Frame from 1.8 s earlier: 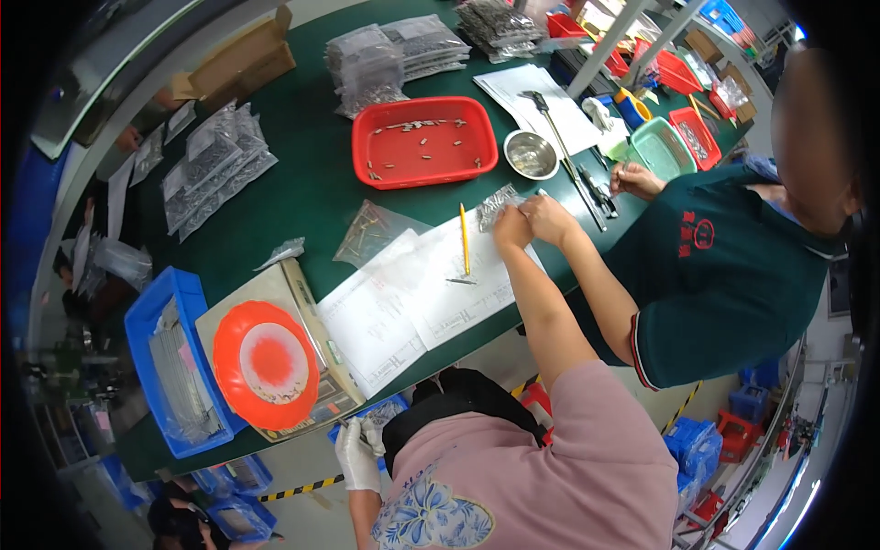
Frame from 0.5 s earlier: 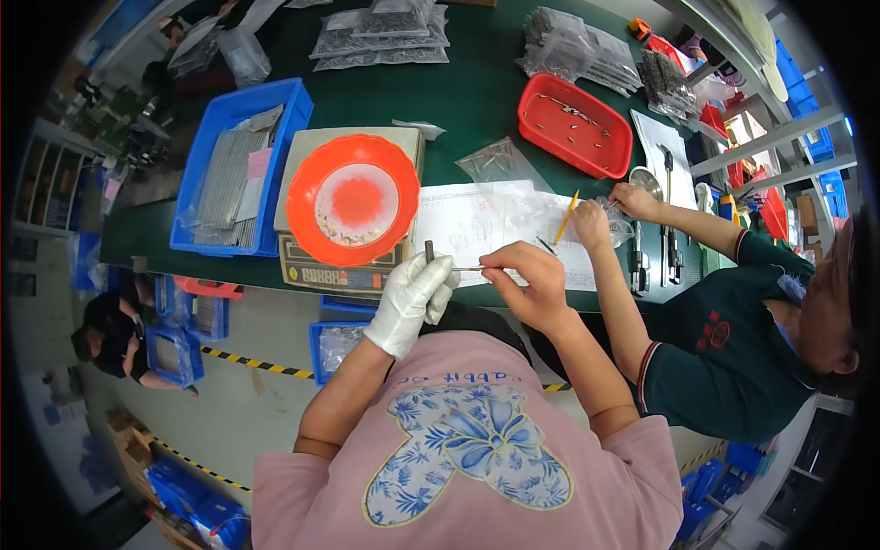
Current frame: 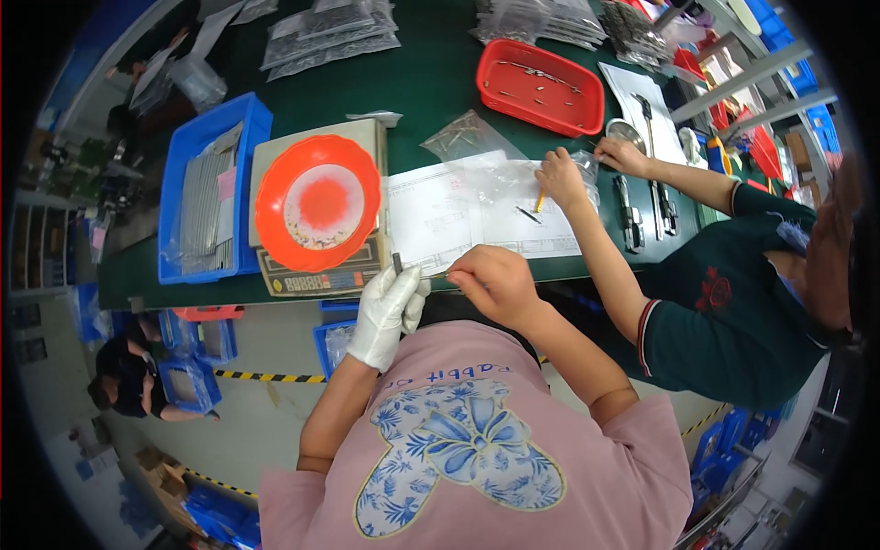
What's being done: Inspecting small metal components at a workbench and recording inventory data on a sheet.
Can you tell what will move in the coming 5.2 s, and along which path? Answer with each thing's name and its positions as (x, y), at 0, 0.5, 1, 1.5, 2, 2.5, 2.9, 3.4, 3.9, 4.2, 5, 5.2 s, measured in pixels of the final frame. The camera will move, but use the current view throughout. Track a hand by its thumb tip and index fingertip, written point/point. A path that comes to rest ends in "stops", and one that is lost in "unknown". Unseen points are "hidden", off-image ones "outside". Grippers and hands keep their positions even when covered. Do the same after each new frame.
dark metal cylinder: (397, 263) (408, 284) (425, 288) (417, 288) (408, 288) (398, 288) (386, 288) (370, 288) (373, 290) (374, 290) (382, 300) (392, 313)
thin metal rod: (436, 275) (444, 303) (457, 303) hidden hidden hidden (422, 294) (420, 297) (420, 299) (420, 302) (427, 310) (428, 308)
left hand: (413, 268)/(420, 283) (421, 291)/(421, 304) (438, 295)/(443, 310) (447, 303)/(446, 298) (458, 303)/(453, 296) (444, 288)/(442, 283) (404, 271)/(417, 294) (390, 262)/(403, 295) unknown
right hand: (455, 277)/(461, 273) (450, 313)/(461, 310) (468, 299)/(470, 311) (471, 278)/(487, 305) (457, 279)/(474, 309) (453, 301)/(449, 286) (450, 294)/(452, 283) (447, 294)/(446, 287) (448, 295)/(448, 287) (446, 300)/(448, 293) (444, 315)/(454, 313) (446, 297)/(458, 316)

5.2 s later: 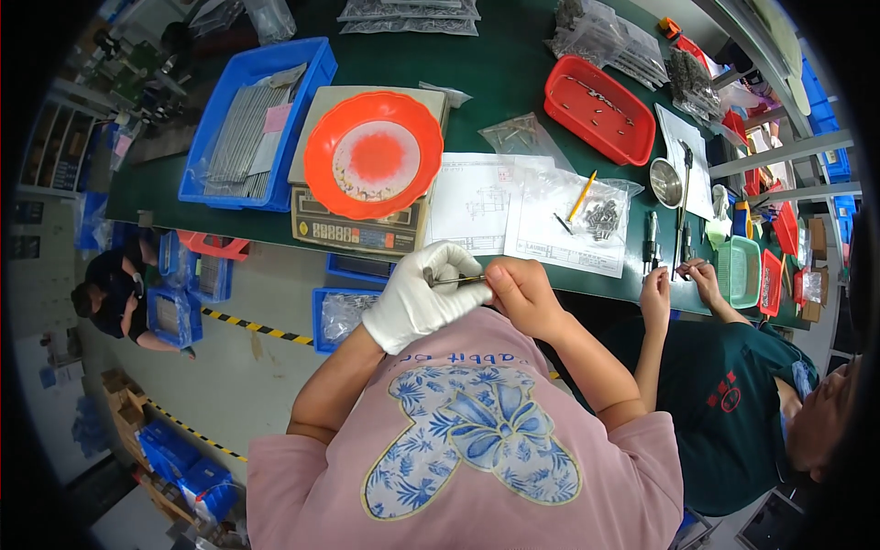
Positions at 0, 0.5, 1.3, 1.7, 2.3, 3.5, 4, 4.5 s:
dark metal cylinder: (429, 275) (433, 267) (424, 241) (422, 238) (428, 230) hidden hidden hidden
thin metal rod: (465, 279) (469, 271) (469, 260) (463, 260) (456, 264) (446, 198) (395, 187) (454, 247)
left hand: (479, 282)/(472, 278) (481, 277)/(476, 272) (445, 246)/(450, 249) (440, 245)/(443, 245) (440, 238)/(443, 241) (399, 177)/(424, 198) (350, 179)/(372, 193) (426, 208)/(430, 234)
right hand: (486, 272)/(489, 295) (491, 279)/(494, 269) (489, 259)/(495, 272) (483, 262)/(490, 282) (478, 272)/(482, 275) (457, 232)/(453, 198) (441, 251)/(434, 236) (476, 249)/(480, 240)

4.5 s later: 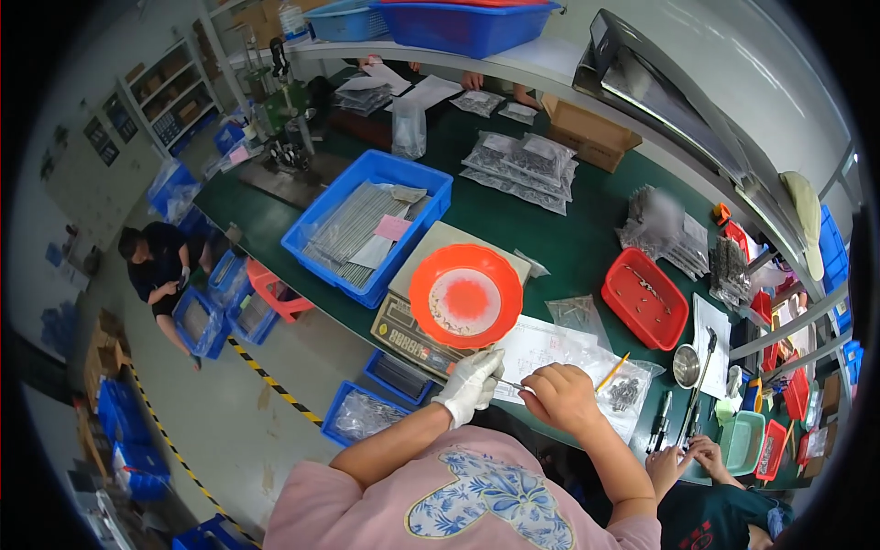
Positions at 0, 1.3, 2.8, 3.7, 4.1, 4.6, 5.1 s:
thin metal rod: (510, 385) (531, 383) (534, 390) (538, 387) (537, 383) (538, 379) (539, 375)
left hand: (499, 350)/(494, 370) (509, 387)/(523, 368) (513, 380)/(527, 399) (517, 382)/(525, 386) (512, 368)/(524, 380) (521, 395)/(531, 388) (514, 382)/(532, 374)
right hand: (526, 391)/(533, 384) (552, 381)/(550, 398) (552, 391)/(555, 399) (555, 391)/(558, 397) (553, 389)/(558, 395) (551, 391)/(554, 408) (555, 375)/(554, 394)

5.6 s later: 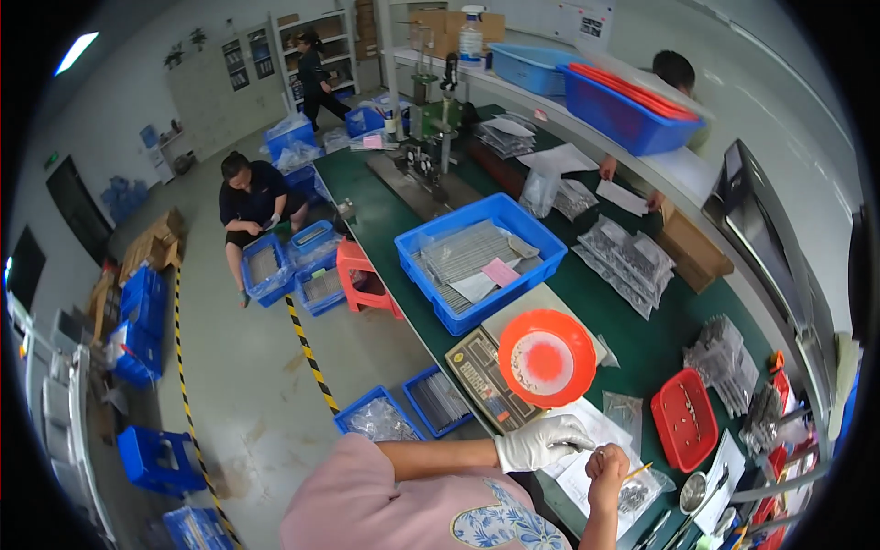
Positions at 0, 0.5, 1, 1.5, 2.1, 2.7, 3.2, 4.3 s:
thin metal rod: (588, 444) (590, 442) (591, 441) (585, 447) (584, 454) (582, 442) (577, 421) (581, 453)
left hand: (574, 445)/(591, 437) (581, 445)/(588, 431) (578, 433)/(581, 429) (574, 438)/(581, 442) (568, 445)/(580, 442) (565, 424)/(567, 435) (559, 404)/(567, 422) (573, 426)/(573, 452)
right hand: (606, 448)/(600, 468) (610, 445)/(607, 464) (611, 440)/(607, 459) (599, 451)/(598, 465) (598, 460)/(590, 474) (596, 447)/(591, 463) (586, 424)/(589, 421) (597, 458)/(590, 475)

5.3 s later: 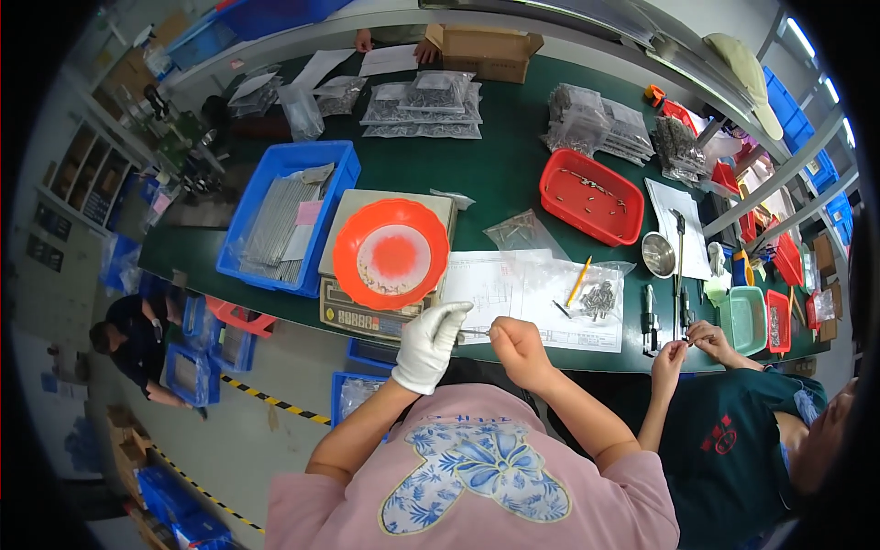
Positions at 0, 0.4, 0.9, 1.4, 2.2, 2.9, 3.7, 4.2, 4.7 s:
dark metal cylinder: (459, 334) (467, 323) (458, 318) (448, 312) (447, 316) (449, 321) (440, 317) stops
left hand: (463, 315)/(467, 303) (456, 316)/(477, 334) (479, 327)/(468, 315) (459, 314)/(467, 326) (462, 318)/(467, 335) (465, 322)/(470, 339) (457, 318)/(461, 334) stops
right hand: (492, 332)/(500, 346) (508, 321)/(512, 336) (501, 328)/(506, 347) (490, 334)/(491, 331) (494, 326)/(496, 325) (498, 328)/(499, 322) (490, 326)/(494, 321) (490, 322)/(493, 322) (490, 323)/(491, 315)

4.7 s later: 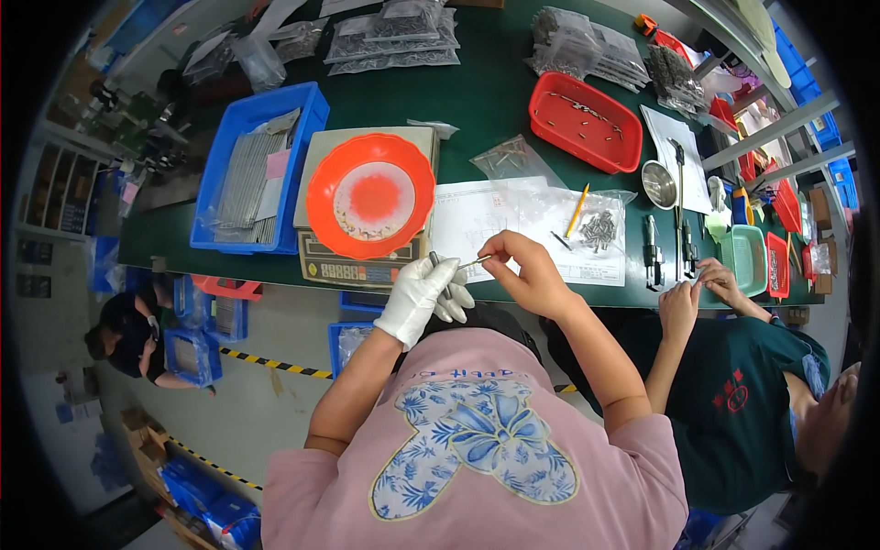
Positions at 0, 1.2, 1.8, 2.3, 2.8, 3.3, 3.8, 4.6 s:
dark metal cylinder: (436, 261) (438, 255) (435, 257) (436, 257) (417, 282) (398, 306) hidden hidden
thin metal rod: (472, 263) (472, 260) (474, 261) (474, 261) (445, 285) (418, 338) (418, 332) (402, 336)
left hand: (453, 258)/(457, 278) (456, 255)/(460, 274) (454, 255)/(457, 274) (455, 256)/(458, 275) (432, 279)/(439, 296) (413, 301)/(420, 318) (419, 298)/(422, 314) (391, 305)/(399, 320)
right hand: (488, 265)/(488, 256) (490, 263)/(490, 258) (487, 257)/(487, 258) (490, 262)/(489, 257) (546, 246)/(552, 246) (553, 253)/(559, 255) (567, 266)/(569, 262) (621, 155)/(626, 161)

